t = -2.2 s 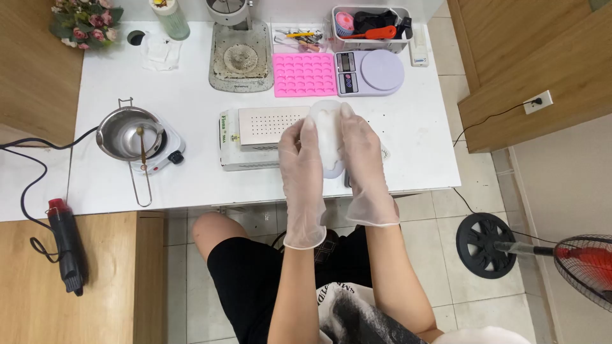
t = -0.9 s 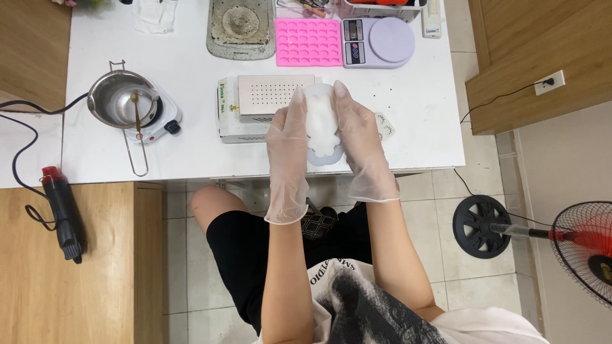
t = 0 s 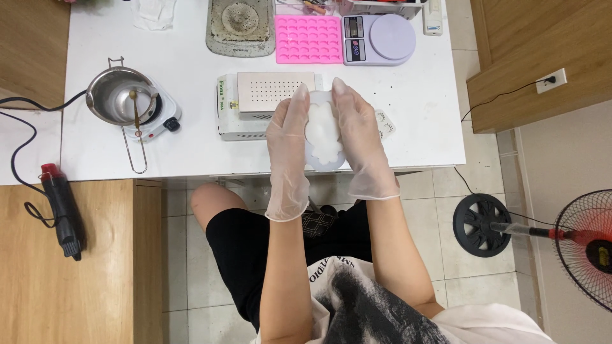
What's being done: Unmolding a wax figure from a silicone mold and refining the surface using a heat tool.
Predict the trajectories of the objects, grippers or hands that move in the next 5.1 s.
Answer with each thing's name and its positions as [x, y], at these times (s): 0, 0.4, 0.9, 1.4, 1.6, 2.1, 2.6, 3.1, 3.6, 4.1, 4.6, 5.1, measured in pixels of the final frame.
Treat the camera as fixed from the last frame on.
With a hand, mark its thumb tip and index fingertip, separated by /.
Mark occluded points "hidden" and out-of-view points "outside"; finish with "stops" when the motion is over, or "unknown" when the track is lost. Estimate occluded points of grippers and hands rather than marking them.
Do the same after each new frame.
translucent white silicone mold: [323, 131] [321, 133] [316, 136] [316, 146] [313, 147] [315, 164] [315, 162] [309, 160] [313, 158] [316, 150] [316, 144] [318, 143]
white wax figure: [323, 132] [321, 134] [313, 136] [307, 141] [302, 143] [313, 153] [314, 144] [312, 147] [318, 133] [327, 109] [324, 95] [322, 92]
left hand: [299, 94]/[311, 97] [296, 94]/[310, 108] [284, 96]/[304, 103] [288, 104]/[312, 116] [284, 105]/[307, 113] [294, 120]/[308, 127] [290, 107]/[301, 130] [286, 105]/[292, 134] [286, 108]/[295, 128] [290, 105]/[297, 116] [282, 105]/[312, 106] [280, 107]/[312, 107]
right hand: [341, 83]/[319, 92] [338, 84]/[315, 102] [330, 90]/[310, 107] [329, 125]/[320, 122] [329, 145]/[317, 123] [329, 158]/[284, 133] [328, 158]/[304, 121] [311, 157]/[285, 117] [316, 148]/[305, 114] [324, 131]/[316, 98] [328, 119]/[321, 79] [329, 89]/[322, 80]

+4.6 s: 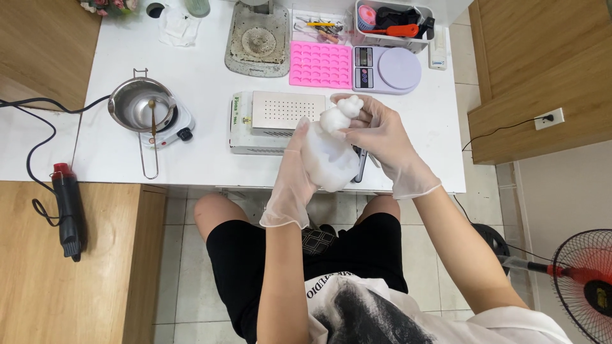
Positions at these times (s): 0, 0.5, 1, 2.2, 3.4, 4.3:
translucent white silicone mold: [329, 159] [330, 158] [329, 158] [315, 159] [283, 142] [269, 142]
white wax figure: [340, 114] [338, 111] [335, 114] [328, 147] [327, 149] [315, 143]
left hand: [300, 121]/[326, 124] [299, 122]/[326, 125] [299, 127]/[323, 129] [296, 117]/[295, 114] [305, 135]/[265, 106] [282, 130]/[260, 116]
right hand: [343, 135]/[338, 99] [345, 108]/[338, 100] [340, 100]/[327, 101] [331, 158]/[324, 126] [323, 184]/[321, 134] [297, 161]/[300, 129]

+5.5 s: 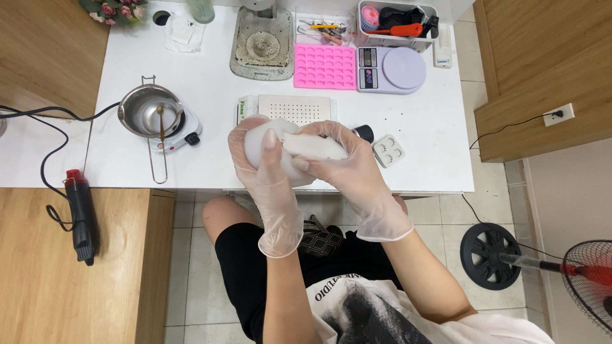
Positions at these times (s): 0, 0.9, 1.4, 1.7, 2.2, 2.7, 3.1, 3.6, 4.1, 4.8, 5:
translucent white silicone mold: [268, 146] [247, 153] [246, 155] [246, 157] [244, 159] [247, 161] [259, 164] [273, 157] [361, 171] [429, 145] [432, 147]
white wax figure: [315, 147] [339, 142] [345, 127] [339, 129] [317, 116] [305, 102] [305, 109] [307, 119] stops
left hand: [271, 132]/[259, 124] [193, 144]/[211, 123] [196, 149]/[207, 131] [196, 150]/[217, 129] [193, 150]/[222, 131] [192, 149]/[226, 130] [209, 146]/[242, 126] [228, 141]/[252, 126] [366, 150]/[357, 140] [332, 156]/[299, 131] [327, 143]/[297, 95]
right hand: [299, 164]/[302, 137] [318, 160]/[331, 122] [361, 115]/[330, 120] [352, 113]/[320, 118] [304, 116]/[307, 115] [291, 102]/[304, 97] [296, 106]/[309, 101] [333, 97]/[335, 97] [369, 186]/[356, 176] [432, 151]/[428, 157] [433, 157]/[446, 159]

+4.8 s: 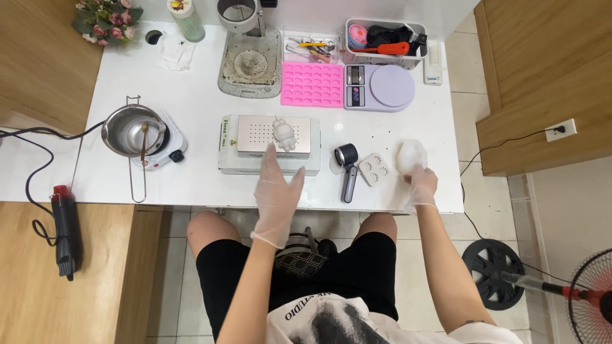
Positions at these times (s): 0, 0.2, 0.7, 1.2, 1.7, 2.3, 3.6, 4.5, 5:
white wax figure: [284, 134] [284, 134] [295, 138] [283, 135] [290, 164] [296, 180] [304, 182] [304, 181] [310, 185]
left hand: [302, 170]/[269, 144] [301, 155]/[268, 108] [301, 148]/[295, 121] [275, 130]/[278, 120] [284, 163]/[296, 148] [292, 176]/[304, 166] [303, 178]/[315, 170] [301, 176]/[313, 168] [305, 179]/[319, 175]
right hand: [416, 164]/[413, 169] [417, 170]/[432, 172] [422, 192]/[430, 188] [364, 164]/[364, 153] [337, 176]/[334, 165] [337, 184]/[334, 170] [343, 174]/[339, 167] [345, 170]/[340, 172] [338, 177]/[335, 174]

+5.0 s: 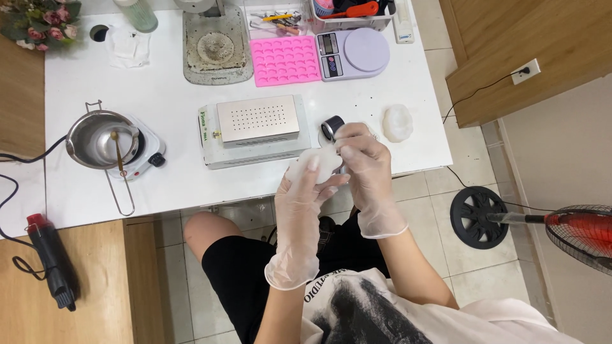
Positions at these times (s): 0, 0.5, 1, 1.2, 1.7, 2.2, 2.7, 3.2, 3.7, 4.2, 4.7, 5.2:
white wax figure: [317, 165] [329, 164] [329, 164] [337, 159] [397, 149] [401, 115] [399, 116] [397, 115] [399, 111] [401, 108] [392, 118] [305, 183]
left hand: [312, 159]/[323, 153] [328, 164]/[330, 157] [330, 164]/[321, 149] [345, 166]/[322, 146] [353, 183]/[341, 169] [327, 192]/[323, 184] [332, 190]/[329, 184] [333, 190]/[331, 184] [336, 188]/[334, 183] [340, 187]/[338, 180] [333, 188]/[330, 178] [296, 186]/[299, 181]
right hand: [343, 152]/[338, 149] [355, 142]/[352, 152] [367, 128]/[346, 124] [363, 145]/[338, 146] [401, 140]/[391, 131] [400, 105]/[405, 106] [396, 110]/[401, 111] [394, 107]/[400, 109] [395, 106]/[404, 107] [397, 106]/[407, 106] [394, 104]/[395, 107] [309, 176]/[305, 169]

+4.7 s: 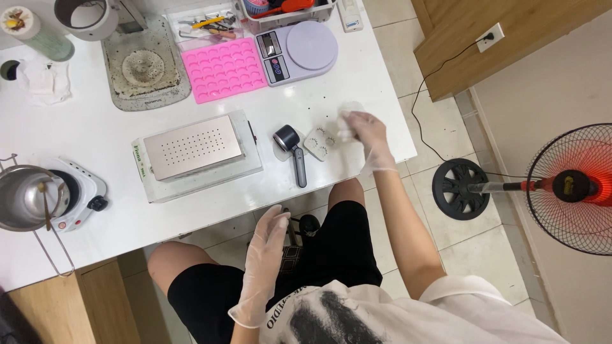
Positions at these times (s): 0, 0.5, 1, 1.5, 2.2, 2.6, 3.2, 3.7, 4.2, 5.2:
white wax figure: [346, 128] [251, 221] [218, 254] [212, 253] [172, 199] [150, 181] [151, 157] [158, 152] [160, 141] [158, 137]
dark handheld heat tool with round head: [295, 152] [295, 152] [279, 166] [297, 157] [229, 136] [219, 145] [207, 142] stops
left hand: [281, 223]/[280, 209] [242, 225]/[249, 213] [205, 250]/[215, 238] [185, 254]/[209, 233] [143, 196]/[165, 180] [131, 169]/[153, 157] [144, 145]/[153, 146] [138, 134]/[153, 137] [137, 133]/[155, 127] [136, 124]/[163, 127]
right hand: [345, 115]/[349, 115] [249, 219]/[248, 206] [272, 178]/[288, 170] [288, 169]/[297, 171] [219, 157]/[227, 136] [205, 155]/[208, 147] [191, 145]/[209, 141] [191, 147]/[208, 143] [192, 145]/[208, 142] [189, 142]/[212, 135]

